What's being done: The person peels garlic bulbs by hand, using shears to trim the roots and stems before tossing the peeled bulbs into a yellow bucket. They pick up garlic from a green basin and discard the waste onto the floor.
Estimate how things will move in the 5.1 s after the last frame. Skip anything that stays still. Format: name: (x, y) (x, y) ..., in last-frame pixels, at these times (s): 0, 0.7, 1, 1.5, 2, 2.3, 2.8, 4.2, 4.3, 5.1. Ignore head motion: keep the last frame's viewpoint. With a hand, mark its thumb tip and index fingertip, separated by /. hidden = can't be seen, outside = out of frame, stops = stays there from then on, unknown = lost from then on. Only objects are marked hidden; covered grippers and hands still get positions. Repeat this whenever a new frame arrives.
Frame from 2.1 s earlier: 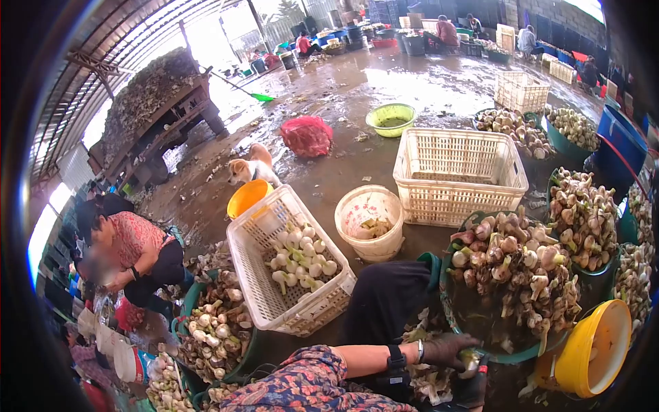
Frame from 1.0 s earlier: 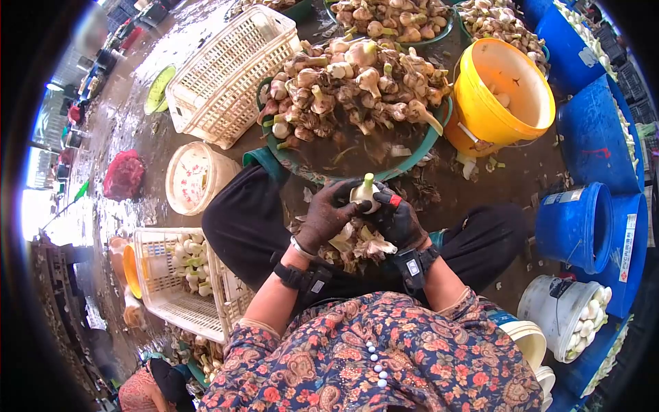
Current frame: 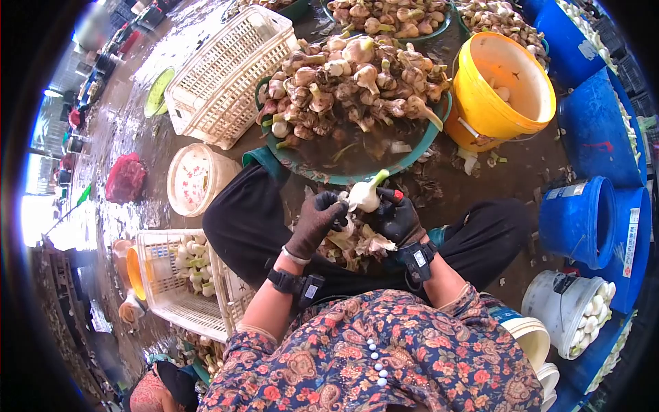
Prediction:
red-handled garlic shears: (397, 195) (391, 195) (392, 191) (394, 189) (395, 189) (402, 189) (464, 162) (380, 189) (379, 190) (387, 179)
garlic bulb with green stem: (364, 196) (364, 209) (368, 202) (370, 197) (373, 198) (380, 195) (521, 48) hidden hidden hidden
pinkish garlic bulb: hidden hidden hidden hidden hidden hidden hidden (359, 197) (359, 197) (364, 178)
left hand: (347, 205)/(346, 202) (348, 207)/(354, 200) (357, 230)/(357, 231) (361, 208)/(360, 191) (363, 233)/(362, 226) (346, 238)/(342, 226) (304, 130)/(297, 129) (359, 210)/(353, 187) (357, 212)/(351, 187) (370, 188)/(358, 171)
right hand: (385, 189)/(364, 186) (373, 194)/(361, 191) (376, 198)/(370, 190) (385, 183)/(374, 182) (380, 185)/(380, 187) (381, 207)/(390, 176) (447, 160)/(428, 152) (373, 177)/(374, 194) (371, 180)/(373, 197) (381, 164)/(359, 170)

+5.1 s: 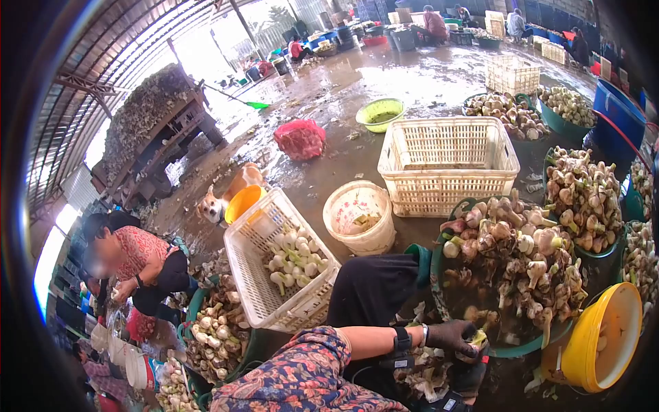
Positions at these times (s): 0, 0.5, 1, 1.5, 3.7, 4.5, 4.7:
red-handled garlic shears: (484, 358) (475, 360) (473, 361) (471, 363) (493, 366) (484, 368) (484, 367)
pinkish garlic bulb: (473, 345) (458, 356) (457, 353) (455, 355) (481, 350) stops
left hand: (470, 356)/(473, 335) (456, 350)/(456, 343) (464, 342)/(457, 340) (457, 345)/(455, 341) (447, 349)/(448, 346) (456, 322)/(452, 317) (467, 347)/(461, 340)
right hand: (491, 346)/(475, 336) (462, 357)/(460, 344) (469, 348)/(459, 341) (458, 354)/(458, 344) (496, 356)/(487, 344) (487, 358)/(480, 344) (485, 357)/(479, 345)

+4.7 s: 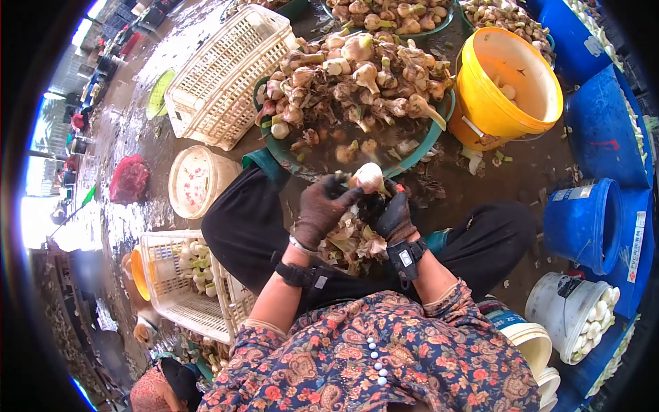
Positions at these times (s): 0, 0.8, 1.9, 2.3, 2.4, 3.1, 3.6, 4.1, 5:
red-handled garlic shears: (398, 188) (398, 191) (401, 170) (388, 183) (388, 184) (402, 195) (392, 197) (389, 200) (364, 233)
garlic bulb: hidden hidden (359, 162) (354, 192) (353, 194) (375, 198) (378, 208) (377, 210) (353, 195)
left hand: (354, 189)/(344, 188) (364, 197)/(354, 189) (369, 176)/(360, 157) (368, 203)/(356, 182) (369, 206)/(359, 183) (375, 218)/(372, 190) (364, 202)/(364, 194) (368, 215)/(368, 202) (338, 184)/(344, 184)
right hand: (388, 180)/(371, 176) (388, 184)/(371, 181) (394, 161)/(392, 165) (381, 175)/(380, 183) (378, 176)/(378, 185) (401, 178)/(372, 190) (377, 214)/(373, 191) (376, 202)/(365, 203) (359, 223)/(359, 202)

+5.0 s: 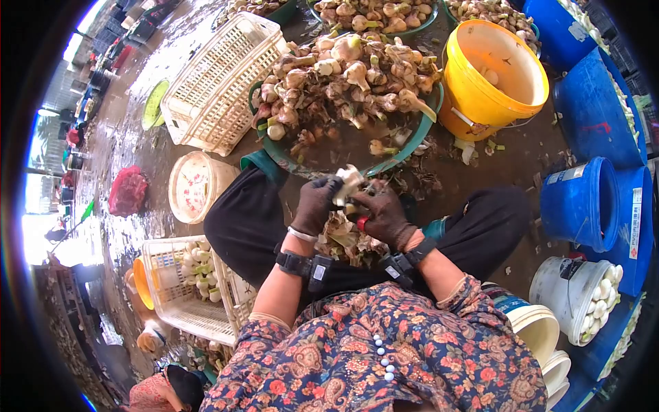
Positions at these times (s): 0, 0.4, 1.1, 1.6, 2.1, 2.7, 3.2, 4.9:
red-handled garlic shears: (362, 221) (393, 191) (398, 188) (386, 190) (377, 194) (384, 196) (373, 205) (458, 146)
garlic bulb: (350, 185) (366, 192) (370, 183) hidden hidden (255, 280) hidden (424, 125)
left hand: (335, 177)/(341, 177) (320, 187)/(324, 170) (353, 188)/(355, 192) (345, 213)/(337, 204) (306, 172)/(301, 169) (226, 235)/(225, 235) (291, 293)/(281, 285) (363, 165)/(358, 145)
right hand: (358, 213)/(357, 191) (388, 187)/(376, 187) (387, 176)/(379, 185) (381, 181)/(373, 192) (370, 184)/(368, 189) (374, 194)/(371, 198) (363, 204)/(363, 210) (461, 129)/(434, 123)

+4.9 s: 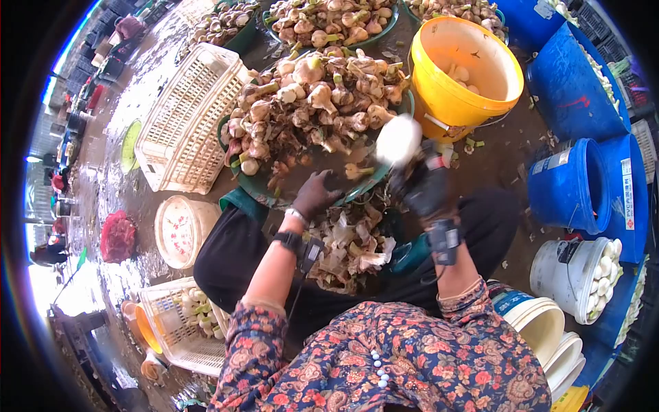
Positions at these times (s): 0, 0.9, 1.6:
red-handled garlic shears: (435, 162) (374, 208) (368, 220)
garlic bulb with pale stem: hidden (345, 206) (350, 231)
left hand: (340, 191)/(333, 172) (355, 222)/(349, 198) (349, 229)/(346, 222)
right hand: (436, 143)/(406, 141) (360, 198)/(362, 211) (356, 213)/(351, 224)

